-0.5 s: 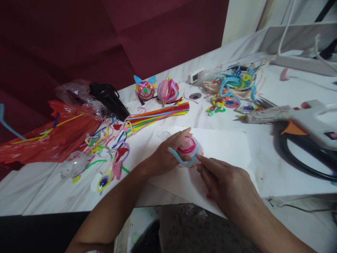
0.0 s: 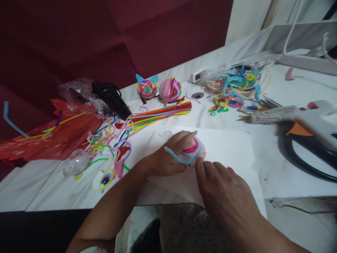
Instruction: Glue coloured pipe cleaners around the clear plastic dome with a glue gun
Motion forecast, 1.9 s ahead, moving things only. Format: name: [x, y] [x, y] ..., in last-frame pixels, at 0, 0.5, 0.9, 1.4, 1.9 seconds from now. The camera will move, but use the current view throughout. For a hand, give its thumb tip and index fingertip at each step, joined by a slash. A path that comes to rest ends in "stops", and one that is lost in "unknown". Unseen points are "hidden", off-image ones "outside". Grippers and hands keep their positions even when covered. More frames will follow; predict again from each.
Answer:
light blue pipe cleaner: [185, 162] [185, 158] [184, 156] [182, 155] [183, 153]
left hand: [192, 166]/[198, 134] [194, 163]/[199, 131] [193, 161]/[197, 131] [193, 161]/[195, 129] [191, 160]/[193, 127]

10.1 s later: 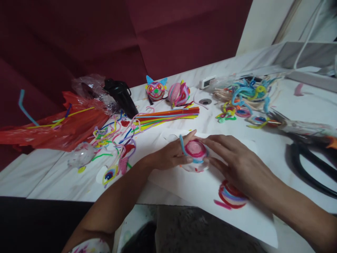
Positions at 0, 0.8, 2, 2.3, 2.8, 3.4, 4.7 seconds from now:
light blue pipe cleaner: [190, 157] [188, 156] [188, 154] [190, 158] [189, 157] [189, 157] [190, 149]
white paper sheet: [209, 180] [209, 180] [209, 180] [209, 180] [209, 180] [209, 180] [204, 171]
red and orange pipe cleaner eye decoration: [233, 195] [233, 195] [233, 195] [233, 195] [233, 195] [233, 195] [239, 176]
left hand: [197, 162]/[198, 128] [198, 162]/[199, 128] [198, 161]/[200, 128] [197, 161]/[199, 128] [198, 162]/[199, 129] [197, 162]/[198, 129] [201, 153]/[194, 129]
right hand: [209, 156]/[198, 145] [212, 158]/[192, 148] [199, 156]/[200, 144] [209, 150]/[206, 146] [203, 156]/[208, 153] [201, 157]/[206, 152] [208, 148]/[202, 135]

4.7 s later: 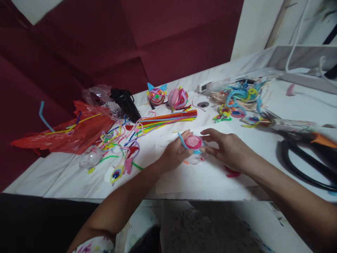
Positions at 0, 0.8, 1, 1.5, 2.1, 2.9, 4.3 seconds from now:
light blue pipe cleaner: [188, 148] [190, 149] [190, 150] [197, 154] [197, 156] [195, 151] [195, 140]
white hot glue gun: [314, 133] [314, 133] [314, 133] [314, 133] [314, 133] [314, 133] [327, 135]
white paper sheet: [203, 169] [200, 167] [199, 168] [202, 173] [204, 178] [206, 177] [204, 165]
red and orange pipe cleaner eye decoration: [233, 171] [233, 155] [233, 151] [233, 142] [230, 142] [203, 131] [192, 125]
left hand: [197, 151]/[191, 130] [194, 150]/[189, 130] [192, 149]/[187, 132] [194, 158]/[196, 142] [186, 156]/[195, 143] [193, 157]/[193, 137] [191, 147]/[192, 131]
right hand: [205, 146]/[200, 135] [203, 154]/[202, 140] [200, 157]/[201, 138] [212, 156]/[203, 144] [212, 163]/[205, 148] [206, 152]/[195, 151] outside

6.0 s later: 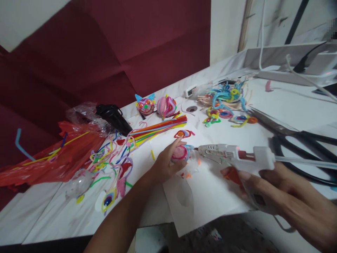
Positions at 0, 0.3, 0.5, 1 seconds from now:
white hot glue gun: [245, 163] [236, 154] [235, 151] [234, 151]
right hand: [242, 172]/[243, 179] [233, 161]/[251, 177] [230, 159]/[244, 175] [228, 158]/[236, 169]

